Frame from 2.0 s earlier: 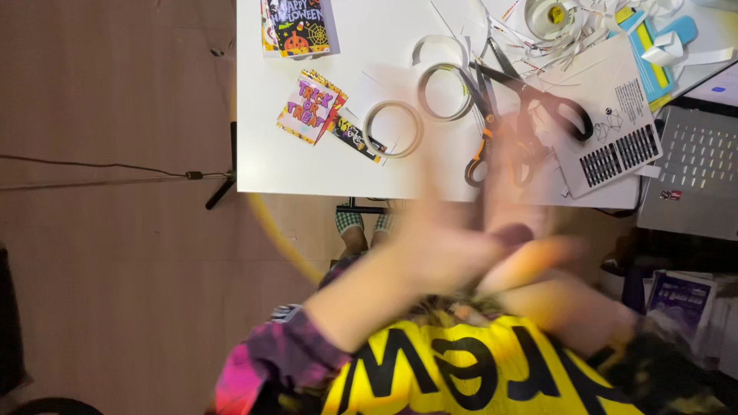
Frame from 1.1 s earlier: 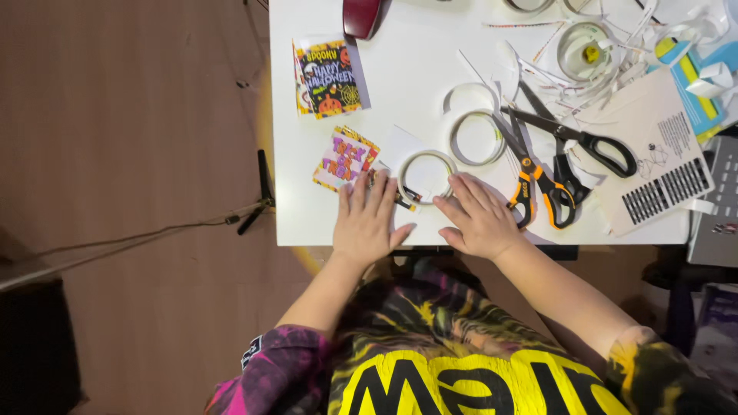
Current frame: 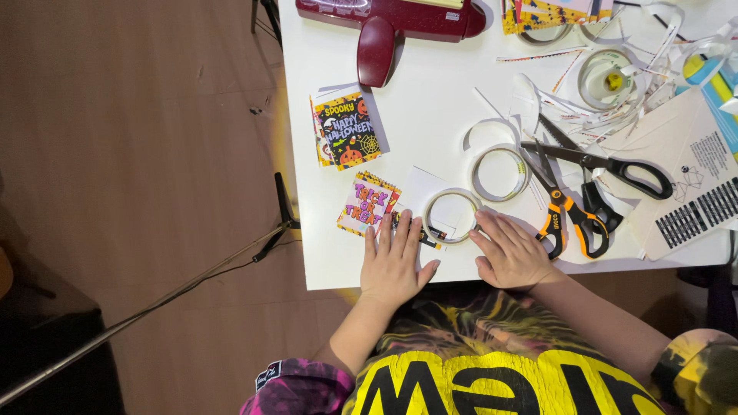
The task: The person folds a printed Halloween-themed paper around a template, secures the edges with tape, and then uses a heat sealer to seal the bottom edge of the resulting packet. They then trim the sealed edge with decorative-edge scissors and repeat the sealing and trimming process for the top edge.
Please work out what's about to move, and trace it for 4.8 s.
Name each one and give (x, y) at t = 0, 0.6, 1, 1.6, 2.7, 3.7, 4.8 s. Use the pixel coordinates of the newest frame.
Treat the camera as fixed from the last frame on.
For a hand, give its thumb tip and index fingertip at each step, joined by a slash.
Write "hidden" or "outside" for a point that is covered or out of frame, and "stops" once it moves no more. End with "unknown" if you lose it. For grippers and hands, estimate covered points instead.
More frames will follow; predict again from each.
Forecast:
black Halloween printed paper wrapper: (421, 207) (421, 207) (421, 207) (421, 207) (421, 207) (432, 223) (433, 212)
roll of double-sided tape: (451, 216) (451, 216) (451, 216) (451, 216) (467, 219) (529, 192) (529, 192)
left hand: (437, 263)/(419, 218) (437, 262)/(419, 219) (435, 263)/(418, 219) (436, 263)/(418, 217) (428, 266)/(420, 235) (429, 275)/(415, 236) (432, 266)/(425, 242)
right hand: (476, 261)/(466, 230) (478, 259)/(471, 227) (478, 262)/(472, 229) (476, 260)/(461, 239) (473, 255)/(485, 242) (449, 271)/(445, 256) (457, 258)/(441, 250)

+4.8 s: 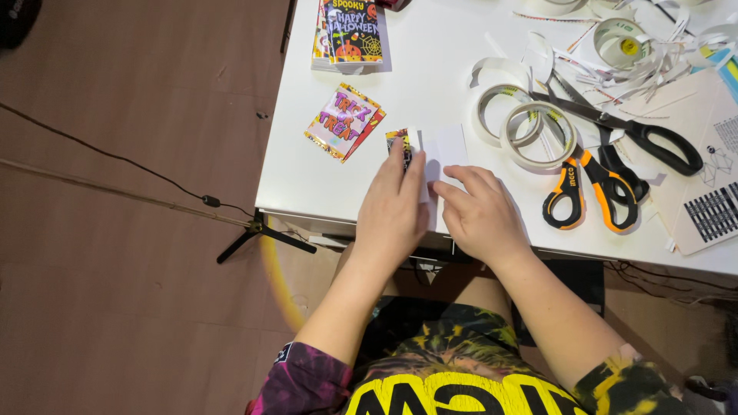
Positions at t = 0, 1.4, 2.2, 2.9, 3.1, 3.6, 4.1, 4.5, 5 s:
black Halloween printed paper wrapper: (429, 161) (415, 167) (418, 167) (416, 166) (420, 166) (422, 163) (401, 173) (414, 183) (420, 181)
white tape backing strip: hidden hidden hidden hidden hidden (424, 206) (553, 148) (590, 112) hidden
left hand: (420, 202)/(420, 154) (410, 213)/(392, 185) (410, 214)/(391, 183) (410, 218)/(392, 182) (411, 218)/(387, 180) (409, 219)/(390, 182) (368, 212)/(346, 181) (376, 213)/(362, 183) (402, 214)/(397, 190)
right hand: (450, 198)/(434, 184) (416, 209)/(420, 204) (420, 200)/(421, 203) (427, 205)/(429, 207) (427, 206)/(429, 207) (433, 205)/(437, 205) (539, 146)/(543, 147) (598, 143)/(589, 132) (431, 187)/(421, 179)

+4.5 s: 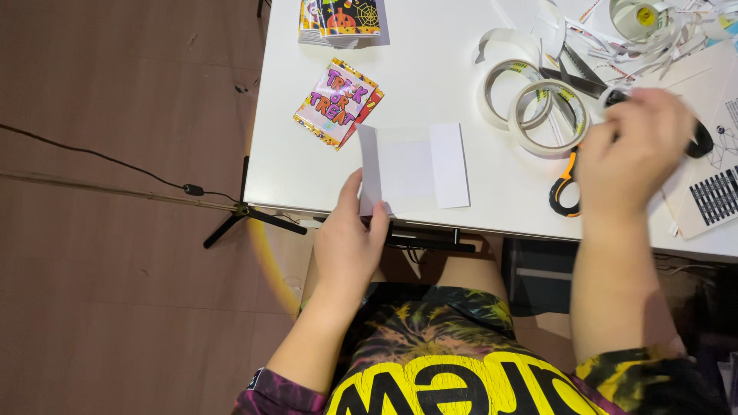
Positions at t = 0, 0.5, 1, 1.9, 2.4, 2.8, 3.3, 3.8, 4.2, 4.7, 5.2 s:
black Halloween printed paper wrapper: (413, 168) (418, 168) (416, 163) (416, 163) (418, 162) (420, 163) (416, 150) (418, 156) stops
left hand: (378, 207)/(361, 173) (407, 209)/(400, 183) (400, 218)/(404, 198) (388, 224)/(401, 206) (399, 224)/(401, 201) (396, 186)/(394, 158) (401, 176)/(388, 131) (402, 191)/(395, 152) (394, 147)/(392, 113) (399, 194)/(400, 153) (404, 196)/(399, 156)
right hand: (616, 129)/(609, 117) (436, 178)/(426, 170) (420, 180)/(429, 179) (418, 177)/(432, 181) (418, 177)/(432, 160) (429, 175)/(435, 153) (411, 185)/(431, 153) (415, 203)/(423, 149) (415, 203)/(423, 146) (425, 198)/(430, 188) (426, 199)/(433, 202)

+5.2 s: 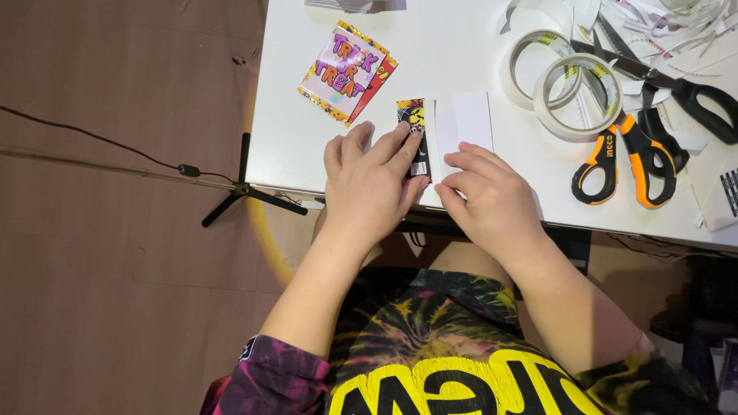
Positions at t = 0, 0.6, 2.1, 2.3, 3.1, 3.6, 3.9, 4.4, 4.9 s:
white tape backing strip: (431, 139) (431, 139) (432, 140) (432, 140) (432, 138) (431, 128) (444, 141) (566, 82) (558, 69)
right hand: (443, 183)/(450, 186) (442, 183)/(446, 190) (440, 182)/(444, 185) (440, 183)/(445, 186) (440, 189)/(444, 188) (443, 181)/(446, 180) (466, 160)/(469, 158) (584, 91)/(585, 92) (530, 146)/(527, 144)

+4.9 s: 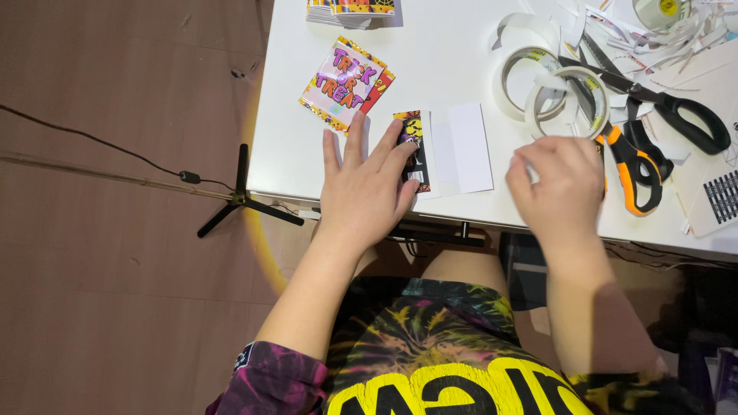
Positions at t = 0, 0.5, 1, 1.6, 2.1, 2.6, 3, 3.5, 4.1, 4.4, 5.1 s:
black Halloween printed paper wrapper: (444, 150) (442, 150) (427, 149) stops
left hand: (412, 182)/(410, 146) (413, 182)/(408, 137) (414, 182)/(406, 137) (414, 182)/(407, 137) (414, 182)/(407, 137) (414, 182)/(407, 136) (414, 183)/(407, 136) (414, 182)/(406, 137) (416, 181)/(430, 153) (416, 182)/(428, 154) (413, 182)/(406, 152)
right hand: (522, 157)/(519, 155) (494, 159)/(485, 157) (454, 166)/(452, 140) (443, 177)/(439, 154) (445, 174)/(436, 153) (446, 173)/(439, 151) (447, 174)/(438, 151) (446, 175)/(438, 152) (448, 176)/(438, 152) (445, 172)/(434, 142) (439, 178)/(423, 141)

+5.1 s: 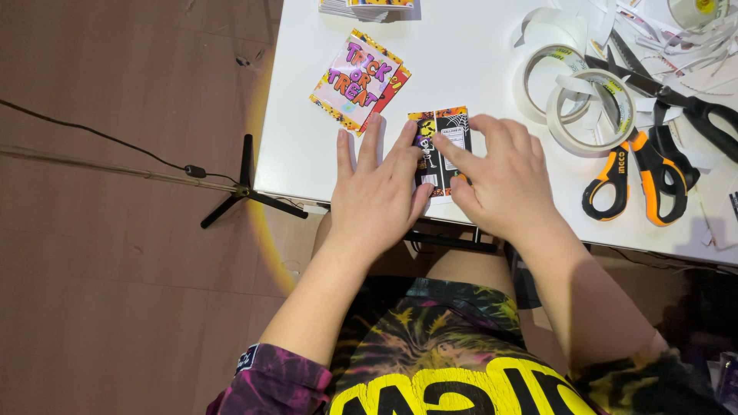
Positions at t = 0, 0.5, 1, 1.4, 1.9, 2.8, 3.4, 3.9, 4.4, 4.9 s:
left hand: (429, 185)/(421, 153) (434, 182)/(447, 158) (432, 184)/(446, 158) (430, 184)/(447, 156) (429, 182)/(446, 153) (431, 232)/(452, 202) (421, 192)/(421, 153) (414, 132)/(413, 98) (426, 146)/(411, 102) (448, 130)/(437, 85)
right hand: (455, 181)/(440, 141) (472, 193)/(457, 154) (464, 147)/(456, 105) (473, 174)/(463, 135) (477, 237)/(461, 207) (465, 175)/(466, 118) (453, 162)/(466, 102) (452, 162)/(464, 102) (447, 207)/(459, 152) (445, 216)/(457, 160)

